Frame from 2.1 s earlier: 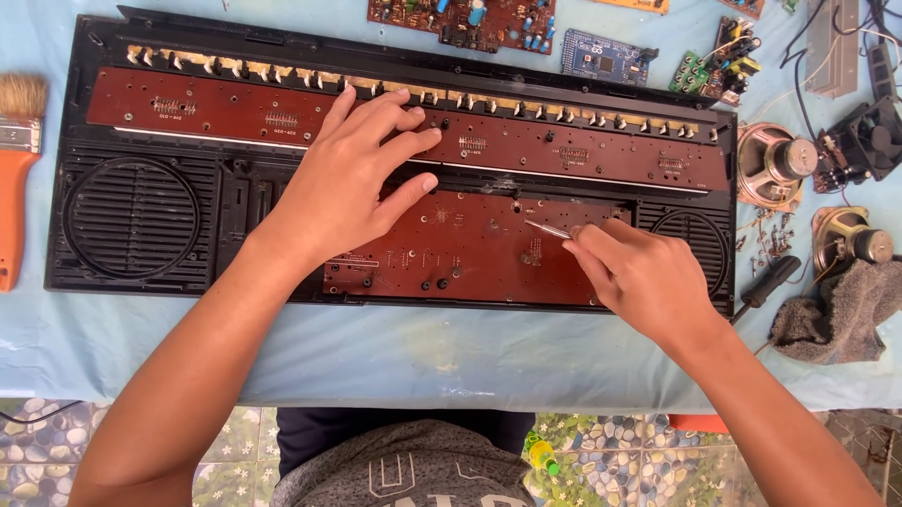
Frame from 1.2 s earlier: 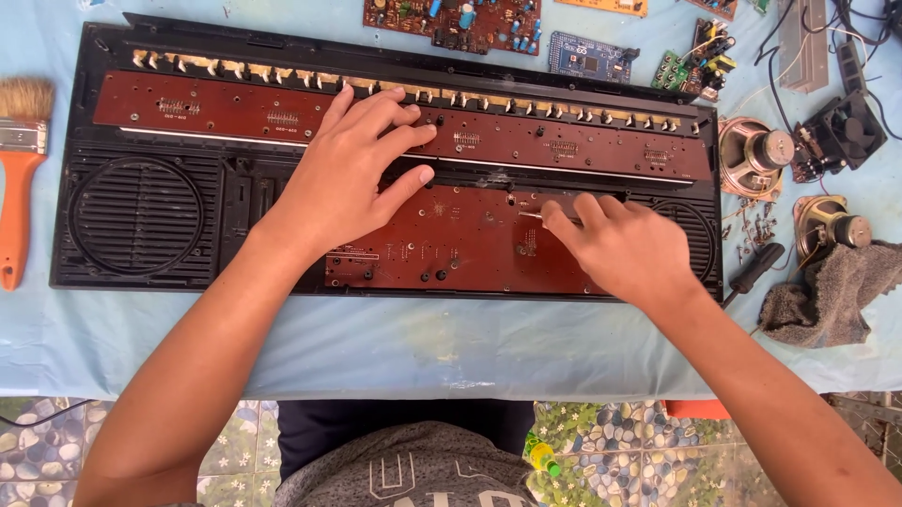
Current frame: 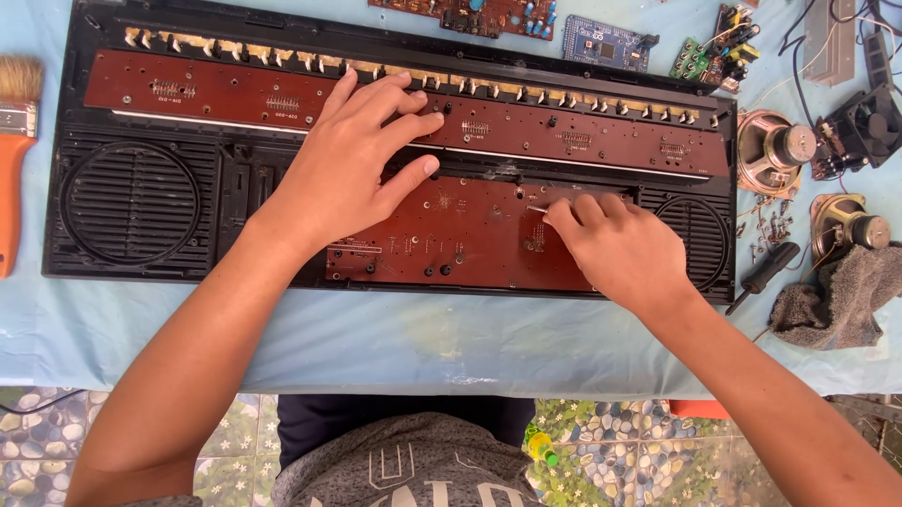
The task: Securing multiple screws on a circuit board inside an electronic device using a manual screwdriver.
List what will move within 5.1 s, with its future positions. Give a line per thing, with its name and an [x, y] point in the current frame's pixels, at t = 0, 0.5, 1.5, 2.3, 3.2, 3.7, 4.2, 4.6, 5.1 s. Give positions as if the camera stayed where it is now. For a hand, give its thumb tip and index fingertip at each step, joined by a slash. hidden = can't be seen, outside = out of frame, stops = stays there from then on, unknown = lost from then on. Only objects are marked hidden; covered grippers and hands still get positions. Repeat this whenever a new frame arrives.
clear-handled screwdriver with brass cap: [550, 214] [549, 215] [554, 201] [585, 144] [509, 130] [528, 114] [577, 185] [564, 212] [560, 211]
left hand: [433, 160]/[437, 121] [433, 159]/[436, 122] [433, 156]/[440, 121] [429, 156]/[436, 122] [407, 143]/[428, 123] [404, 144]/[428, 125] [407, 144]/[433, 124] stops
right hand: [602, 216]/[580, 224] [593, 229]/[579, 233] [562, 202]/[578, 222] [587, 156]/[548, 185] [519, 194]/[527, 199] [522, 188]/[540, 198] [566, 190]/[586, 181] [566, 214]/[570, 211] [563, 213]/[566, 212]

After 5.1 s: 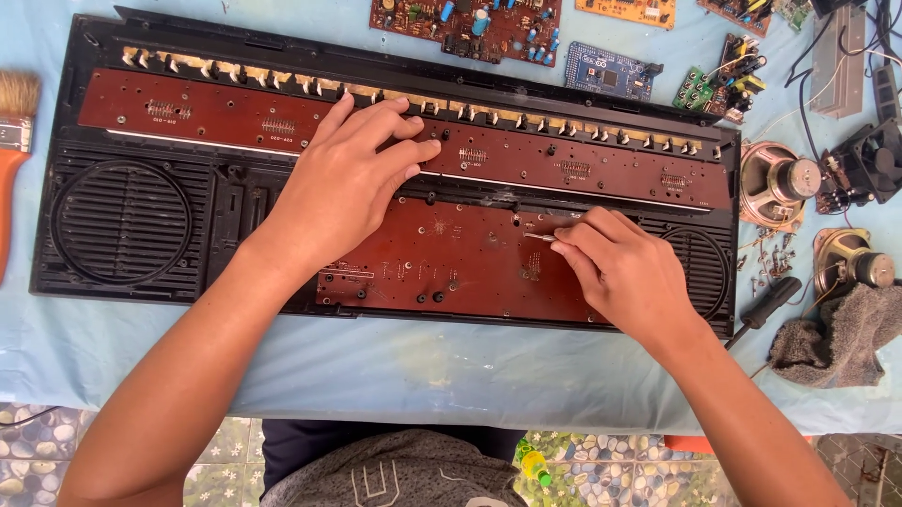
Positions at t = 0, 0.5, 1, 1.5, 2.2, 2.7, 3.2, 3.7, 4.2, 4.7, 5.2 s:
right hand: [561, 241]/[564, 240] [588, 239]/[568, 245] [554, 251]/[569, 262] [583, 245]/[567, 248] [555, 251]/[570, 265] [558, 246]/[568, 258] [562, 248]/[578, 260] [552, 246]/[566, 255] stops

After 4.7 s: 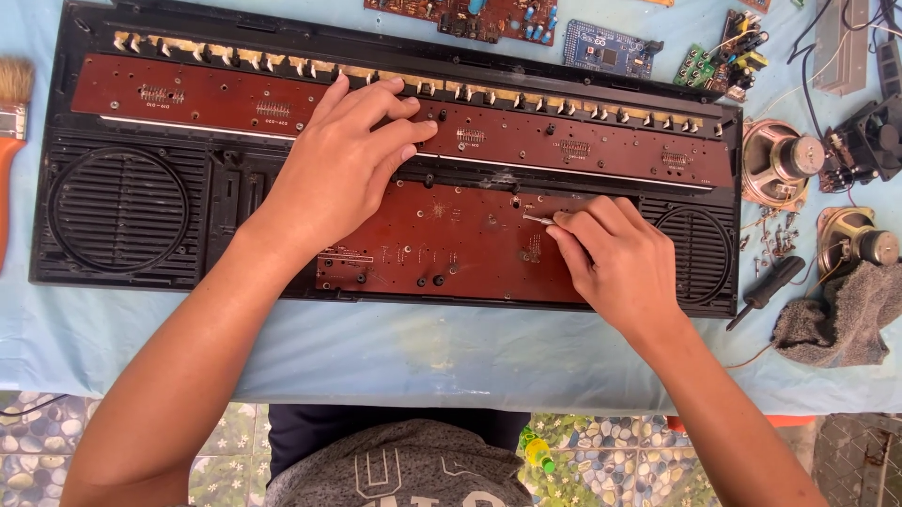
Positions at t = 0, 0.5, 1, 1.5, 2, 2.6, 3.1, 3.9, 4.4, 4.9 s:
clear-handled screwdriver with brass cap: [557, 223] [555, 225] [555, 226] [697, 143] [674, 148] [534, 164] [548, 105] [518, 105] [552, 102] [549, 102]
right hand: [555, 223]/[565, 232] [552, 221]/[561, 232] [552, 220]/[564, 237] [685, 173]/[668, 167] [781, 136]/[661, 80] [564, 76]/[536, 76] [533, 72]/[536, 54] [507, 94]/[498, 73] [549, 81]/[540, 63] [538, 81]/[532, 67]

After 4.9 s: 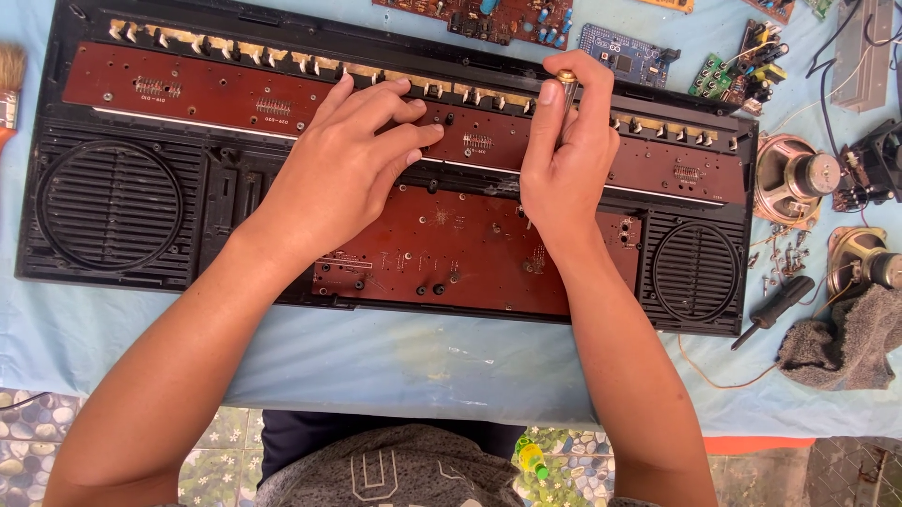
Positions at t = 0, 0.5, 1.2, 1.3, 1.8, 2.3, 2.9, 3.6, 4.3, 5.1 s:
clear-handled screwdriver with brass cap: [562, 110] [569, 116] [564, 123] [580, 123] [580, 124] [595, 128] [601, 124] [582, 120] [583, 125] [595, 127]
right hand: [552, 88]/[546, 73] [560, 93]/[553, 76] [549, 103]/[545, 86] [573, 102]/[564, 85] [567, 102]/[564, 87] [582, 107]/[583, 90] [590, 102]/[587, 86] [572, 98]/[567, 81] [575, 100]/[567, 88] [585, 102]/[577, 91]

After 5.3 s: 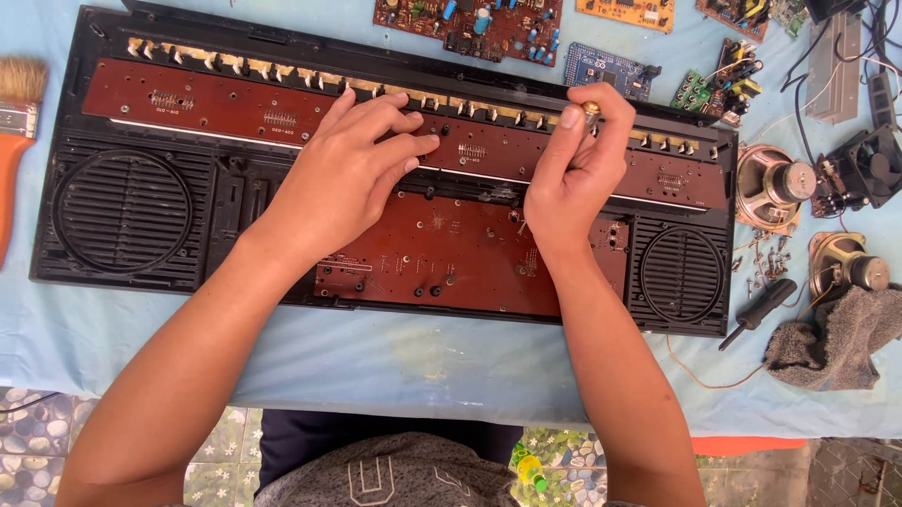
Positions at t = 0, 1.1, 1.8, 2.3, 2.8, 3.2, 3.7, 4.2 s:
clear-handled screwdriver with brass cap: [582, 134] [546, 139] [555, 132] [562, 132] [556, 131] [531, 133] [536, 136] [569, 134]
right hand: [573, 115]/[568, 102] [523, 131]/[535, 100] [540, 115]/[538, 96] [548, 111]/[547, 96] [541, 110]/[542, 97] [515, 113]/[513, 100] [519, 121]/[517, 104] [558, 118]/[554, 100]

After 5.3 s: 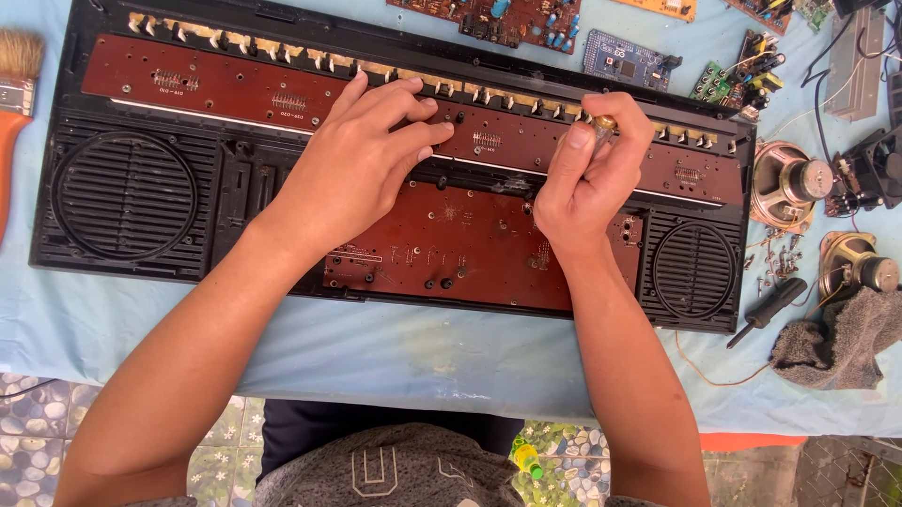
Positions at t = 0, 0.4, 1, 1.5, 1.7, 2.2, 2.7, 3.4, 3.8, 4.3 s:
clear-handled screwdriver with brass cap: [593, 145] [602, 144] [617, 129] [613, 123] [603, 119] [617, 124] [605, 119] [605, 120] [616, 120] [590, 113]
right hand: [581, 131]/[585, 109] [593, 130]/[599, 105] [610, 112]/[608, 93] [607, 108]/[602, 85] [596, 105]/[586, 84] [615, 106]/[600, 91] [607, 104]/[583, 95] [610, 105]/[582, 100] [622, 105]/[593, 101] [591, 98]/[569, 92]

